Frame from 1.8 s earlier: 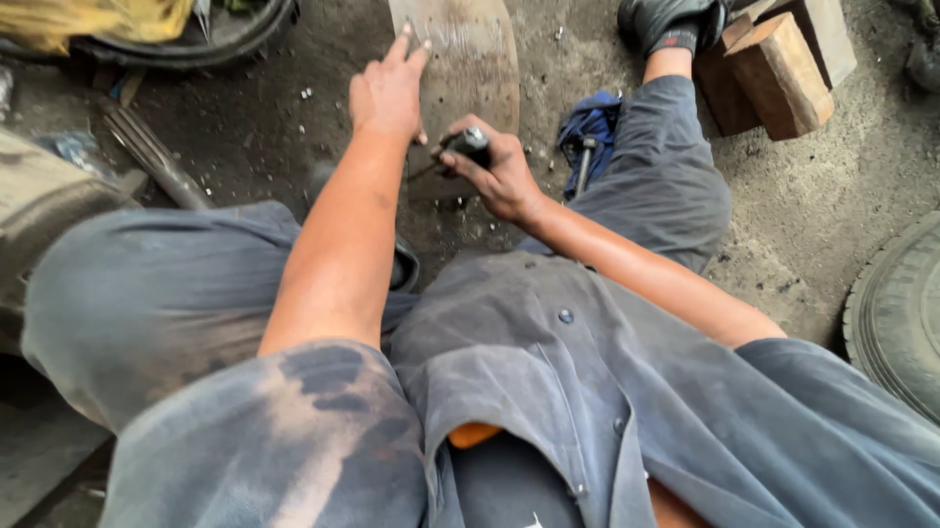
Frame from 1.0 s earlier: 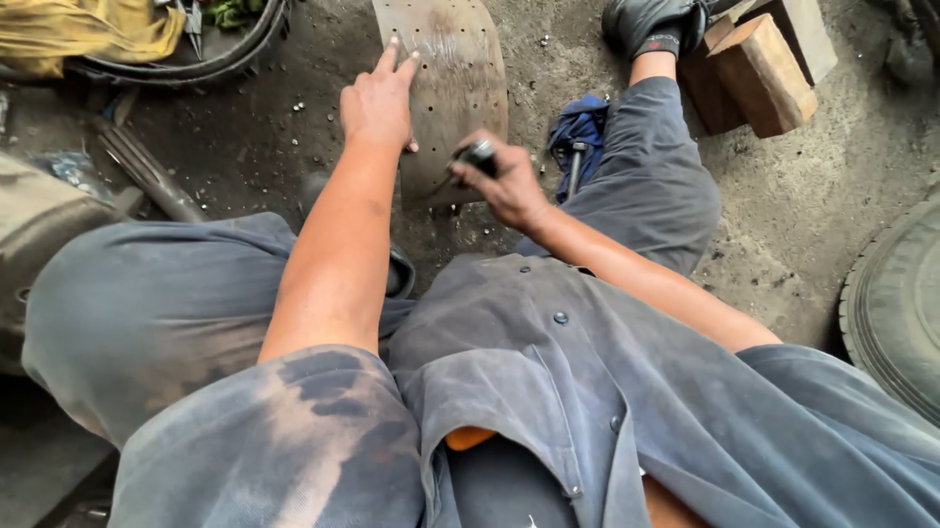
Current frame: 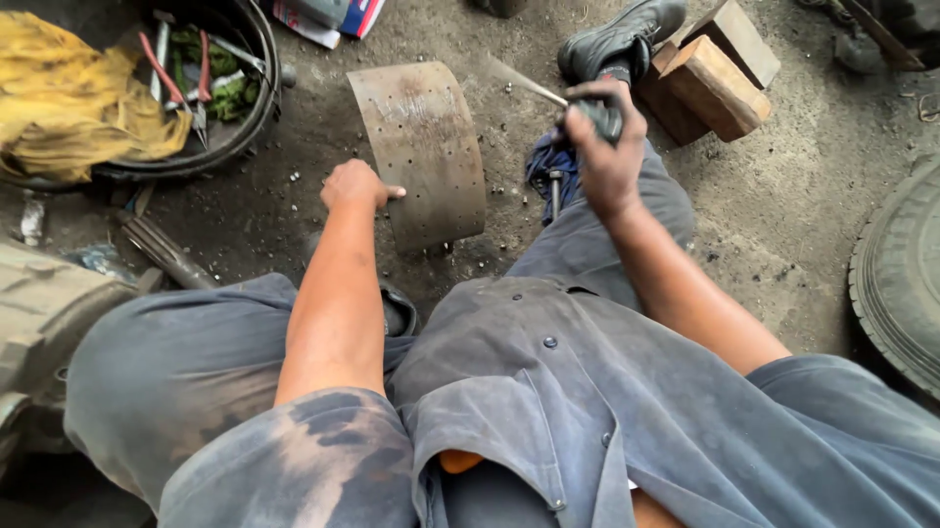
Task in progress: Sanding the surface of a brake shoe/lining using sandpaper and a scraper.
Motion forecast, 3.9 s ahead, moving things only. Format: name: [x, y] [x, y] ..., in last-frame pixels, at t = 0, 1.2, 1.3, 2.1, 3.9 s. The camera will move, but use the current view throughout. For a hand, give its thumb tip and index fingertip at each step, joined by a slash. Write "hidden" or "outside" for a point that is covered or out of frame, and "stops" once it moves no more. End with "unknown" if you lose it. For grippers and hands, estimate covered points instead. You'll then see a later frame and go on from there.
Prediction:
black-handled screwdriver: [562, 103] [473, 113] [476, 125] [529, 209] [522, 204]
left hand: [403, 192]/[360, 186] [419, 178]/[419, 126] [418, 188]/[418, 129] [427, 201]/[418, 118] [20, 99]/[39, 115]
right hand: [562, 118]/[567, 108] [482, 128]/[470, 112] [486, 137]/[477, 126] [532, 222]/[533, 202] [513, 222]/[521, 202]

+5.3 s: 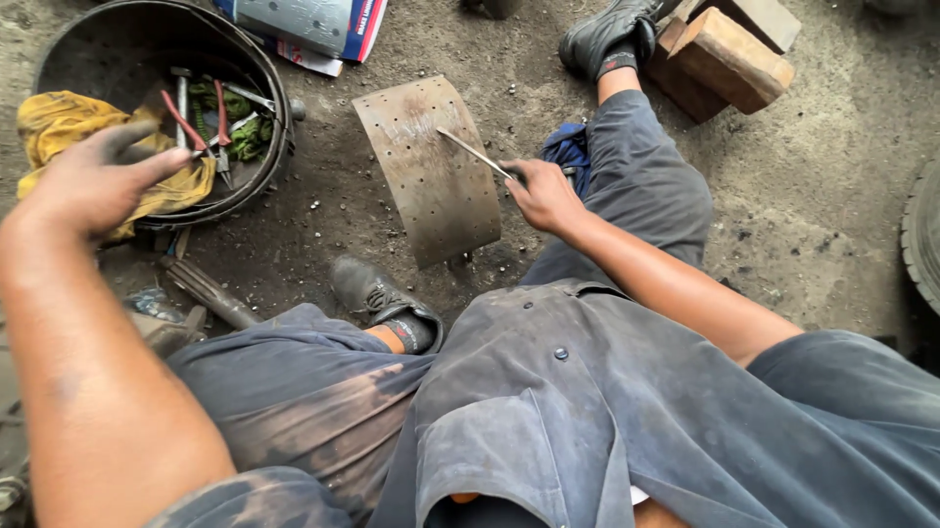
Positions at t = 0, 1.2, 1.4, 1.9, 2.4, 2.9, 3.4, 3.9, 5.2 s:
black-handled screwdriver: [496, 167] [484, 175] [474, 170] [478, 183] [476, 185] [475, 187] [481, 180] hidden [454, 151]
left hand: [188, 160]/[148, 128] [124, 179]/[92, 159] [121, 175]/[87, 156] [107, 186]/[86, 168] [109, 179]/[90, 161] [108, 180]/[87, 163] [108, 178]/[86, 159] [101, 172]/[68, 151] [124, 173]/[84, 153]
right hand: [508, 183]/[504, 164] [496, 203]/[480, 171] [494, 200]/[473, 168] [498, 212]/[477, 182] [494, 213]/[474, 184] [494, 215]/[473, 183] [494, 197]/[483, 174] [618, 132]/[619, 105] [474, 169]/[454, 154]

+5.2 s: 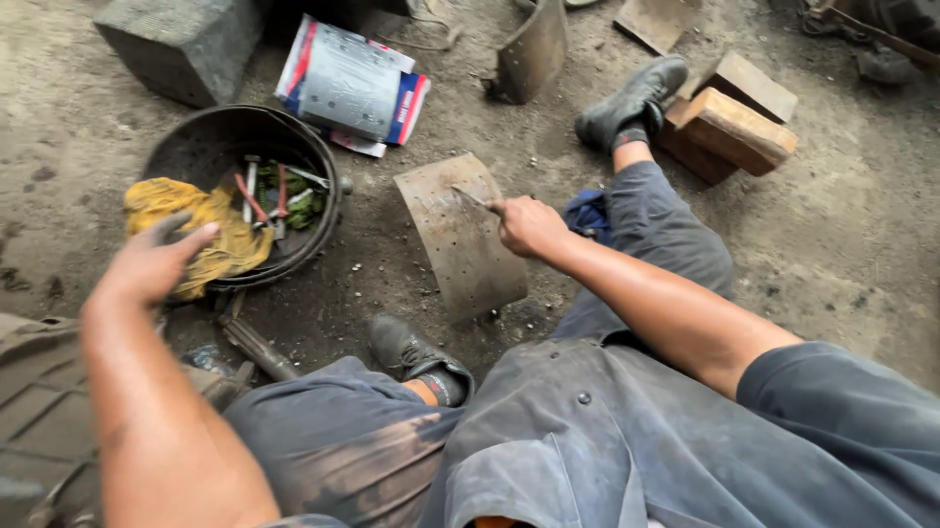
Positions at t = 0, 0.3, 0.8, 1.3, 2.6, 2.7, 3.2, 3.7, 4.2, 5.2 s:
black-handled screwdriver: [492, 208] [504, 232] [492, 225] [481, 218] [414, 177] [419, 181] [436, 155] [610, 290] [833, 323] [539, 182]
left hand: [219, 233]/[186, 218] [206, 232]/[176, 216] [207, 237]/[184, 221] [213, 235]/[187, 221] [370, 114]/[403, 90] [377, 113]/[416, 99] [458, 186]/[457, 142] [284, 203]/[246, 183] [384, 177]/[350, 143] [397, 201]/[404, 229]
right hand: [511, 224]/[492, 211] [522, 246]/[502, 227] [513, 244]/[492, 224] [500, 235]/[480, 218] [434, 199]/[402, 158] [439, 202]/[406, 163] [461, 181]/[439, 153] [610, 294]/[603, 292] [826, 301]/[801, 284] [529, 176]/[535, 173]

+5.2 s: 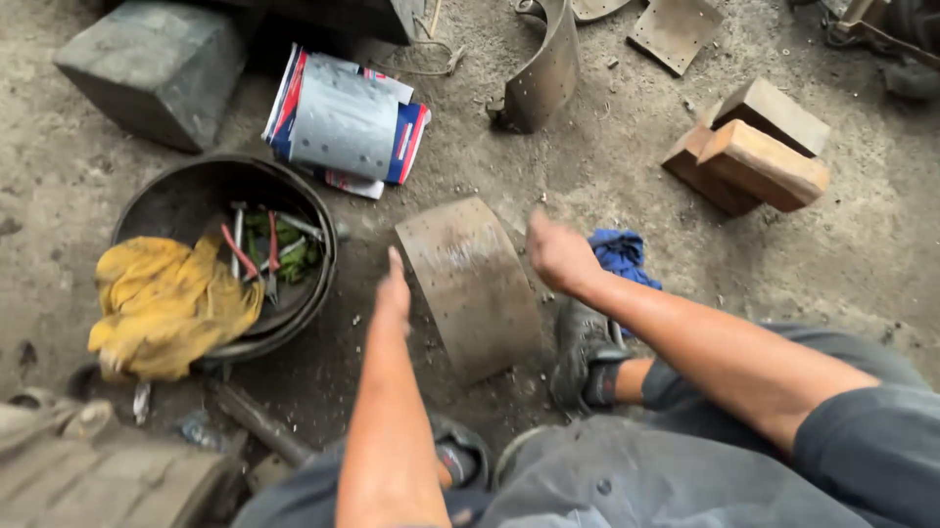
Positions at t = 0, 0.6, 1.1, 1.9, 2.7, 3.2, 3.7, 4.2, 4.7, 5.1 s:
curved perforated metal brake shoe: [470, 286] [463, 285] [447, 253] [445, 291] [451, 286] [448, 292] [446, 286] stops
black-handled screwdriver: [546, 235] [564, 192] [577, 190] [549, 237] [517, 311] [503, 318] [480, 295] [489, 326] [460, 311] [470, 317]
left hand: [394, 250]/[401, 273] [464, 239]/[465, 251] [481, 243]/[436, 259] [404, 294]/[433, 290] [429, 286]/[429, 286] [433, 288]/[420, 280] [431, 287]/[414, 287] [443, 306]/[421, 304] [444, 306]/[420, 310] [445, 305]/[417, 310]
right hand: [536, 229]/[542, 223] [551, 196]/[552, 206] [564, 198]/[563, 209] [553, 252]/[541, 224] [542, 333]/[519, 311] [531, 336]/[502, 308] [516, 325]/[485, 294] [517, 343]/[488, 318] [494, 333]/[465, 310] [504, 343]/[475, 319]

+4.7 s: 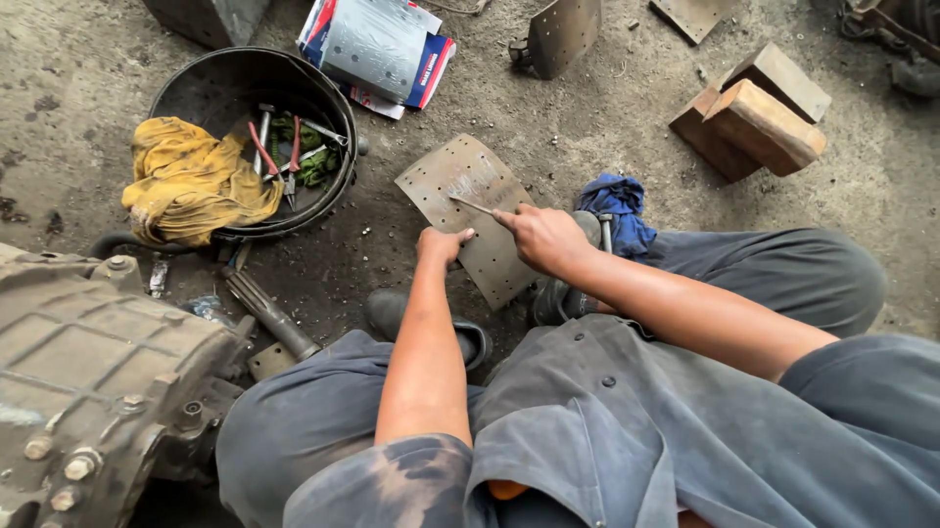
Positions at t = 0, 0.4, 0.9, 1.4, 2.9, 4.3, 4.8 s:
black-handled screwdriver: [496, 214] [505, 221] [508, 237] [487, 218] [529, 219] [522, 232] [518, 236]
left hand: [473, 232]/[448, 238] [473, 232]/[445, 238] [474, 244]/[455, 236] [474, 243]/[453, 241] [473, 244]/[449, 241] [471, 254]/[452, 245] [472, 254]/[450, 248]
right hand: [525, 236]/[501, 215] [534, 246]/[509, 224] [534, 260]/[506, 231] [517, 243]/[490, 218] [551, 236]/[528, 217] [550, 252]/[526, 230] [548, 258]/[520, 235]

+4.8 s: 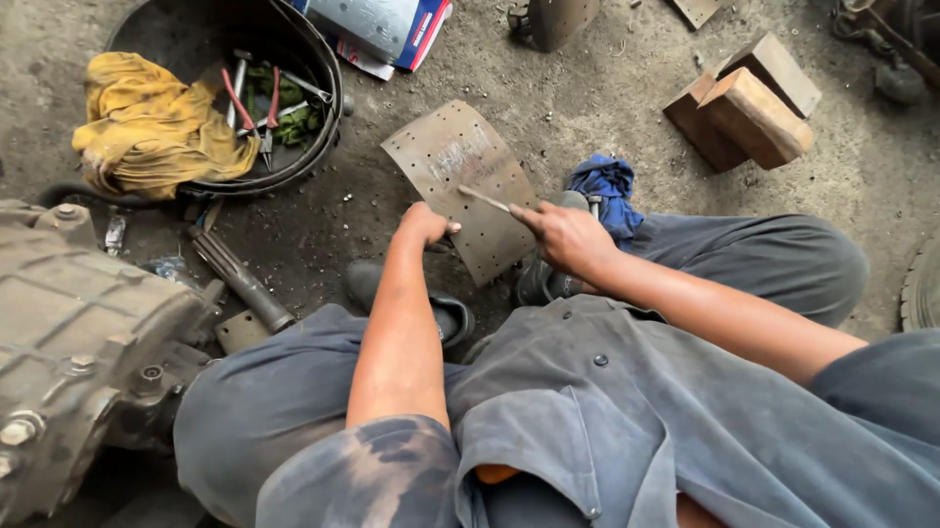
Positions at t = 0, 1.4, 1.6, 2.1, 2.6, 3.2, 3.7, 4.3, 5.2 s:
black-handled screwdriver: [510, 210] [479, 218] [491, 229] [531, 206] [584, 190] [598, 191] [563, 172] [543, 161] [551, 168]
left hand: [458, 229]/[435, 222] [465, 230]/[438, 235] [469, 237]/[448, 234] [469, 235]/[457, 230] [447, 226]/[430, 224] [525, 209]/[499, 157] [449, 161]/[407, 144] stops
right hand: [539, 234]/[511, 208] [519, 238]/[486, 214] [526, 249]/[491, 223] [555, 230]/[530, 205] [586, 197]/[587, 182] [592, 200]/[594, 190] [570, 187]/[569, 166] [549, 177]/[544, 161] [552, 191]/[547, 170]

